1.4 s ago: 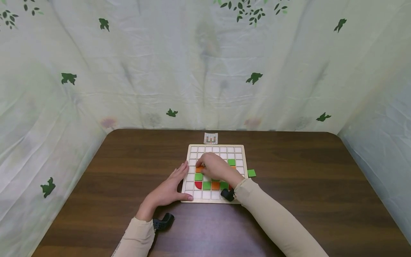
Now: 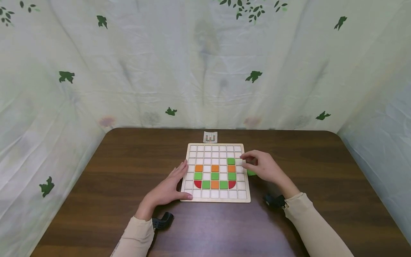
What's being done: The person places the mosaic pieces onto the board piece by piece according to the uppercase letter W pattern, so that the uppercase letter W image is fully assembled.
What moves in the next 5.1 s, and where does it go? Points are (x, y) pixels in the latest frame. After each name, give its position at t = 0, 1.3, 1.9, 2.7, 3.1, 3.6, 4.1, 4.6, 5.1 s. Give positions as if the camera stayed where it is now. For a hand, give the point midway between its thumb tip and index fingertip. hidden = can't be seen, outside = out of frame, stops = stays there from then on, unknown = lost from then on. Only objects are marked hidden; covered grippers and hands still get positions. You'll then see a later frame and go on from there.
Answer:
green square mosaic tile: (251, 173) (251, 173) (251, 173) (252, 169) (246, 165) (237, 163) (226, 164) (219, 164) (211, 163)
right hand: (235, 162) (246, 171) (246, 172) (247, 169) (242, 166) (232, 164) (221, 165) (213, 165) (205, 164)

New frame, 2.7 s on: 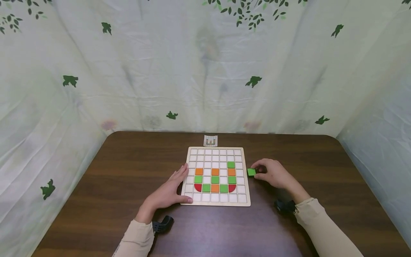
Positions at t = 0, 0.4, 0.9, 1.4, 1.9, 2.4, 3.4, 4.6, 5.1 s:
green square mosaic tile: (252, 172) (246, 168) (237, 166) (227, 167) (219, 167) (211, 166) (202, 164) stops
right hand: (247, 172) (242, 169) (232, 167) (221, 168) (213, 168) (205, 167) (197, 165) (195, 163) unknown

